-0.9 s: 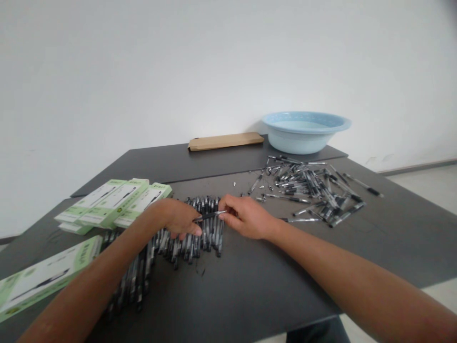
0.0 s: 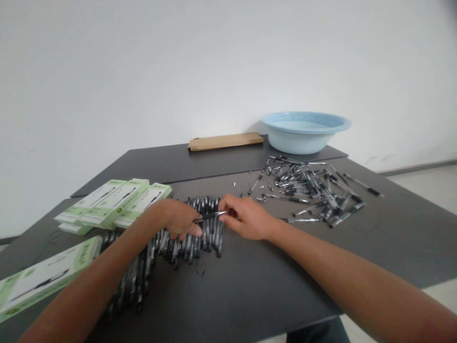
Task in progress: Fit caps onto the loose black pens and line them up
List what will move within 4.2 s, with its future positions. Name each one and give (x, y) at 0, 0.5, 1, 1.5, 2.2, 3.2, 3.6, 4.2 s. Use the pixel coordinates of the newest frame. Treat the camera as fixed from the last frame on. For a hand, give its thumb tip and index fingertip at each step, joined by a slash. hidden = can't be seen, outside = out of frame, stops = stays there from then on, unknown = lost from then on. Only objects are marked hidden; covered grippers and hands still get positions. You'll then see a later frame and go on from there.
left hand: (200, 234)/(187, 242) (199, 233)/(190, 241) (199, 234)/(190, 240) (198, 233)/(192, 239) (199, 235)/(191, 242) (194, 237)/(186, 246) (189, 236)/(185, 241) (194, 237)/(186, 240)
right hand: (223, 220)/(221, 214) (222, 219)/(223, 215) (222, 219)/(223, 216) (223, 220)/(224, 217) (219, 220)/(222, 216) (216, 225)/(223, 224) (216, 219)/(226, 232) (264, 197)/(265, 194)

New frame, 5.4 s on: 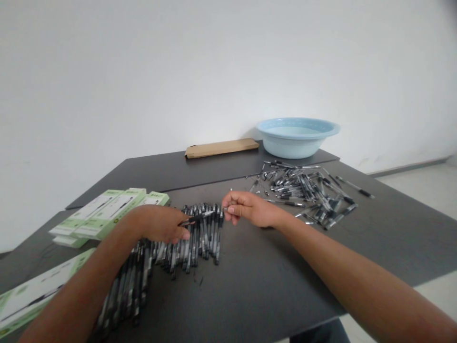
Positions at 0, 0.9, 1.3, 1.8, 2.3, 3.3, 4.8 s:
black gel pen: (189, 221) (193, 223) (195, 224) (197, 227) (198, 227) (199, 231) (200, 232)
clear pen cap with black clip: (225, 210) (231, 202) (234, 194) (235, 194) (234, 190) stops
left hand: (188, 235)/(179, 243) (188, 240)/(181, 247) (191, 240)/(181, 248) (189, 242)/(183, 249) (191, 243)/(184, 250) (194, 244)/(187, 252) (194, 247)/(187, 255)
right hand: (227, 209)/(226, 211) (230, 201)/(229, 196) (234, 192)/(234, 189) (234, 192)/(233, 187) (235, 191)/(233, 182) (235, 193)/(233, 187) (233, 192)/(233, 180)

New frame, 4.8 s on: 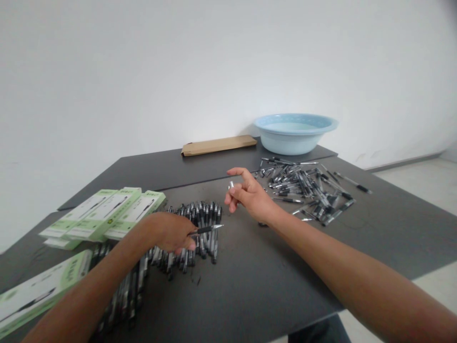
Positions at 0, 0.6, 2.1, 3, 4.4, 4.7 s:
clear pen cap with black clip: (231, 187) (231, 192) (231, 192) (239, 201) (240, 205) (240, 205)
right hand: (230, 189)/(230, 177) (229, 193)/(233, 188) (228, 195)/(238, 187) (237, 201)/(242, 196) (274, 164)/(276, 163) (275, 161)/(276, 160)

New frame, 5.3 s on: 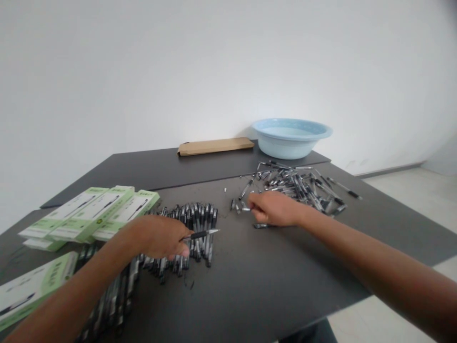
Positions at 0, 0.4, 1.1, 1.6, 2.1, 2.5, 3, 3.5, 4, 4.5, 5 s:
black gel pen: (190, 236) (190, 236) (190, 231) (192, 232) (194, 234) (195, 235) (195, 237) (193, 239) (202, 243) (213, 240) (221, 258)
clear pen cap with black clip: (249, 208) (236, 235) (229, 222) (228, 224) (228, 226) (222, 229) (218, 232) (216, 233) (209, 243) (230, 228) (227, 237)
left hand: (184, 251)/(177, 259) (183, 252)/(176, 260) (185, 247)/(175, 256) (187, 249)/(180, 256) (188, 251)/(183, 256) (189, 251)/(187, 255) (190, 253)/(194, 245) (187, 252)/(194, 242) (200, 260)/(198, 253) (187, 250)/(193, 216) (195, 258)/(202, 225)
right hand: (256, 212)/(252, 207) (244, 238)/(245, 233) (236, 225)/(230, 224) (236, 225)/(229, 224) (232, 229)/(225, 229) (226, 235)/(219, 234) (221, 237)/(220, 236) (219, 239)/(218, 238) (212, 253)/(208, 243) (234, 230)/(228, 230) (230, 234)/(224, 236)

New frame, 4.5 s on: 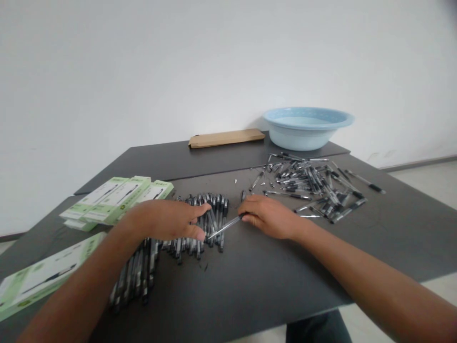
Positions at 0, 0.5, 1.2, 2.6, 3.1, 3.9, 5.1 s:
black gel pen: (225, 227) (232, 244) (225, 245) hidden hidden hidden hidden
row of capped black pens: (191, 238) (191, 238) (189, 230) (185, 227) (186, 227) (186, 226) (184, 219)
left hand: (201, 235)/(205, 204) (208, 242)/(214, 213) unknown
right hand: (245, 219)/(239, 218) (241, 222)/(235, 224) (228, 240)/(226, 232) (232, 228)/(231, 217) (240, 218)/(237, 210) (221, 209)/(218, 205) (220, 212)/(219, 204)

